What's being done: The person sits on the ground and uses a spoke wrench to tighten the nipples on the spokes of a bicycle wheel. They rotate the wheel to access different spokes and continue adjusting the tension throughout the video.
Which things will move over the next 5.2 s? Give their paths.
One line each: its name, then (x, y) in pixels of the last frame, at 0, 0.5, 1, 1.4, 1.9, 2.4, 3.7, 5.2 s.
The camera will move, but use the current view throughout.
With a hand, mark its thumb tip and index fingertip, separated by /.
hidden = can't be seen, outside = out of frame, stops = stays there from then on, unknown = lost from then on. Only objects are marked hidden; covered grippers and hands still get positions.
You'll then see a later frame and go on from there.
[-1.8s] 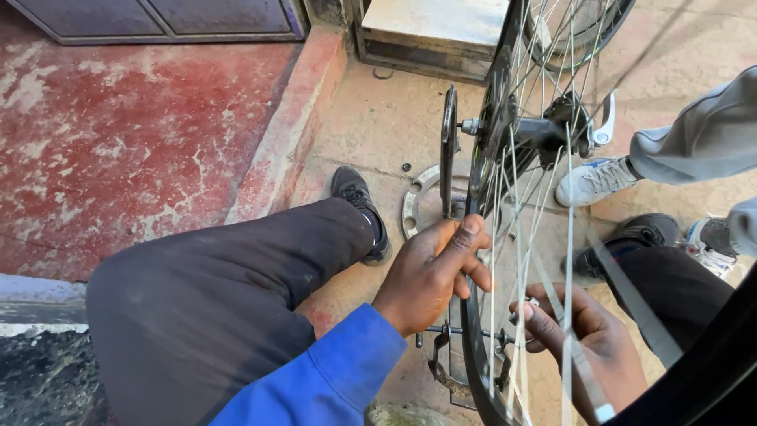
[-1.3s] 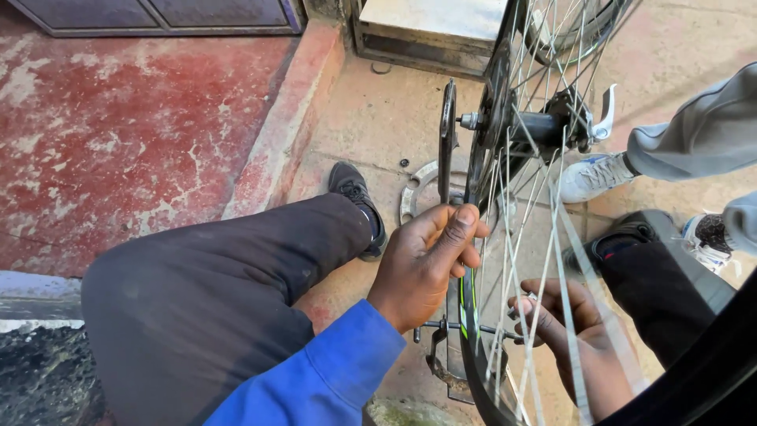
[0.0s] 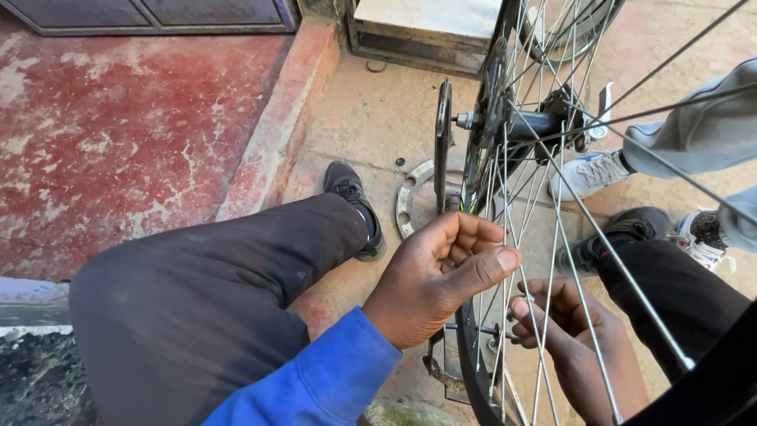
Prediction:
small metal spoke wrench: (520, 305) (517, 306) (521, 306) (518, 306) (523, 304) (525, 306) (555, 290) (558, 284)
left hand: (500, 263)/(502, 242) (503, 276)/(507, 258) (477, 271)/(471, 258) (463, 262)/(463, 250) (477, 236)/(470, 247) (480, 236)/(476, 248) (481, 238)/(494, 258) (498, 260)/(485, 234)
right hand: (524, 307)/(520, 297) (521, 310)/(520, 296) (523, 311)/(520, 295) (523, 311)/(521, 299) (525, 307)/(525, 296) (525, 312)/(533, 291) (585, 286)/(570, 275) (587, 282)/(569, 274)

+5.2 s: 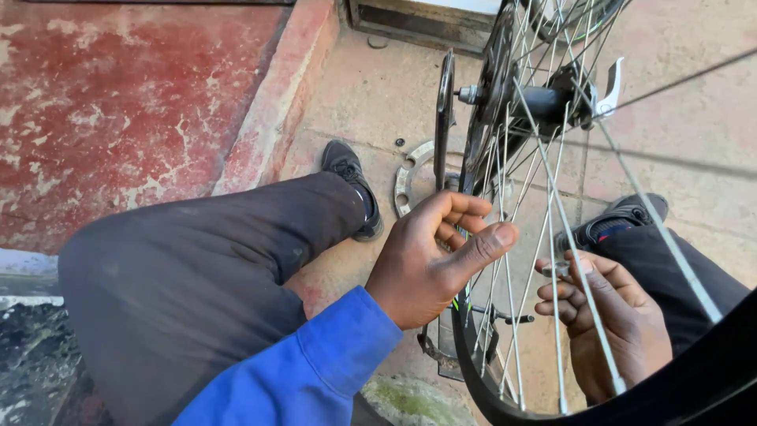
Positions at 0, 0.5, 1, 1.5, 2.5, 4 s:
left hand: (502, 240)/(488, 216) (498, 244)/(487, 211) (479, 250)/(465, 228) (467, 241)/(467, 232) (485, 250)/(503, 252) (470, 236)/(484, 241)

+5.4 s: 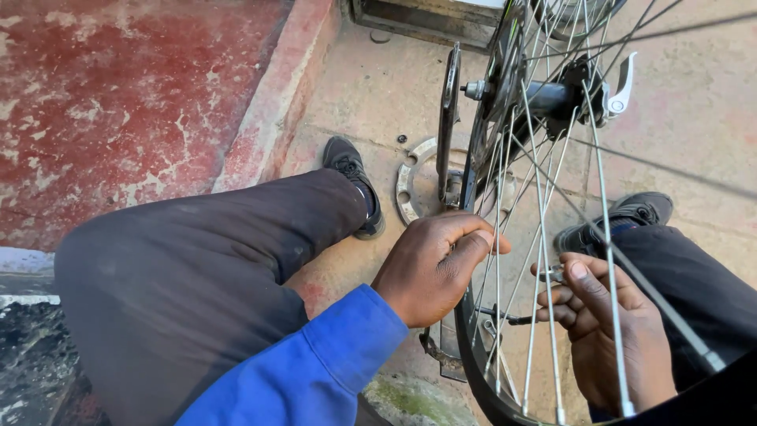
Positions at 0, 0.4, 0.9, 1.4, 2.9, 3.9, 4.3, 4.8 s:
small metal spoke wrench: (552, 275) (553, 274) (551, 275) (550, 275) (541, 275) (488, 299) (490, 304) (488, 307)
left hand: (485, 235)/(500, 250) (478, 241)/(497, 250) (491, 259)/(472, 232) (486, 259)/(483, 252) (480, 258)/(479, 254) (486, 268)/(483, 264) stops
right hand: (583, 270)/(566, 259) (585, 268)/(567, 261) (584, 270)/(567, 263) (581, 271)/(564, 262) (572, 272)/(555, 264) (496, 305)/(494, 289) (490, 315)/(486, 307) (476, 329)/(484, 320)

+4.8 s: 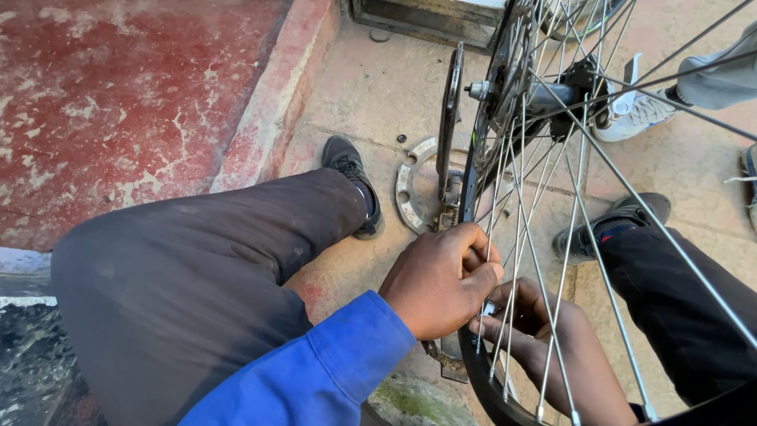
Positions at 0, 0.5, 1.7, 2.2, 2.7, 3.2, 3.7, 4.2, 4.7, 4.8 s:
small metal spoke wrench: (487, 309) (488, 311) (500, 293) (515, 286) (505, 296) (483, 306) (481, 312) stops
left hand: (490, 273)/(488, 265) (491, 272)/(489, 268) (491, 272)/(489, 268) (476, 264)/(477, 257) (471, 263)/(473, 252) (478, 269)/(480, 264) (478, 267)/(480, 266) (485, 273)/(488, 260) stops
right hand: (475, 331)/(483, 322) (482, 333)/(480, 315) (507, 298)/(510, 280) (527, 286)/(527, 274) (515, 297)/(512, 283) (493, 316)/(482, 299) (493, 323)/(479, 301) (499, 326)/(481, 307) (494, 329)/(485, 305) (491, 330)/(485, 308)

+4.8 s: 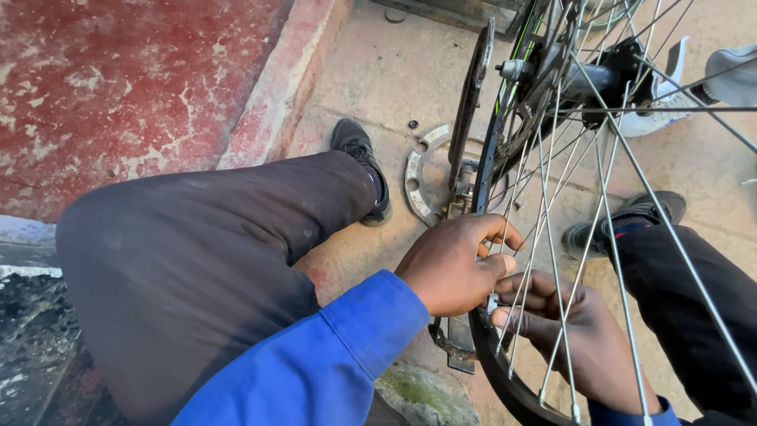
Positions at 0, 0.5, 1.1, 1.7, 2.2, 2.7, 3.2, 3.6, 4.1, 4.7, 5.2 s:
black spoked bicycle wheel: (587, 83) (585, 82) (584, 87) (620, 59) (573, 87) (564, 100) stops
small metal spoke wrench: (492, 304) (497, 290) (544, 267) (564, 258) (578, 258) (572, 275) (562, 273) (568, 266) (563, 267) (561, 269) (557, 274)
left hand: (502, 263)/(510, 250) (499, 254)/(488, 225) (494, 246)/(493, 206) (526, 193)/(531, 226) (457, 242)/(457, 244) (445, 283)/(444, 282) (447, 290)/(447, 292) (452, 294)/(449, 297) stops
right hand: (501, 320)/(496, 298) (491, 312)/(494, 287) (546, 278)/(547, 259) (569, 267)/(563, 250) (578, 263)/(570, 256) (582, 270)/(570, 264) (576, 272)/(563, 264) (570, 270)/(558, 265) (567, 277)/(559, 266) (559, 275)/(550, 271) (557, 276)/(551, 268)

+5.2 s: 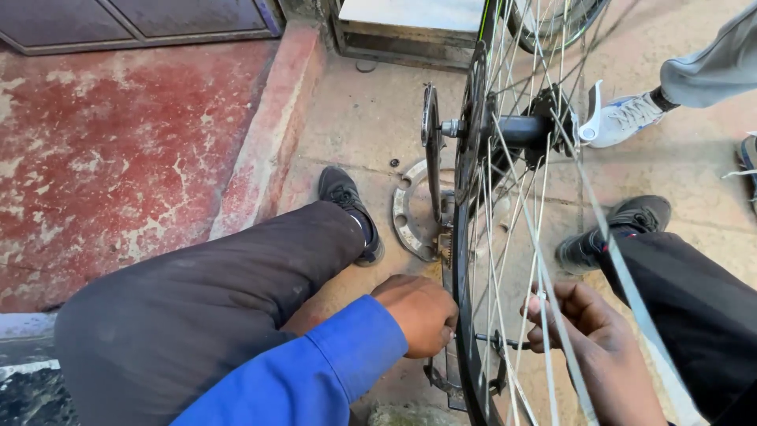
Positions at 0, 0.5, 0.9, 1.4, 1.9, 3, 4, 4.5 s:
small metal spoke wrench: (537, 301) (535, 294) (533, 296) (531, 299) (522, 302) (491, 315) (476, 317) (486, 318)
left hand: (439, 332)/(440, 332) (440, 332)/(439, 329) (441, 331)/(437, 329) (439, 331)/(439, 328) (435, 336)/(442, 330) (441, 340)/(440, 333) (439, 350)/(426, 338) (437, 341)/(427, 334)
right hand: (537, 304)/(532, 294) (540, 304)/(530, 294) (533, 303)/(527, 294) (531, 305)/(526, 298) (516, 313)/(518, 301) (483, 326)/(494, 317) (476, 313)/(480, 331) (487, 301)/(482, 317)

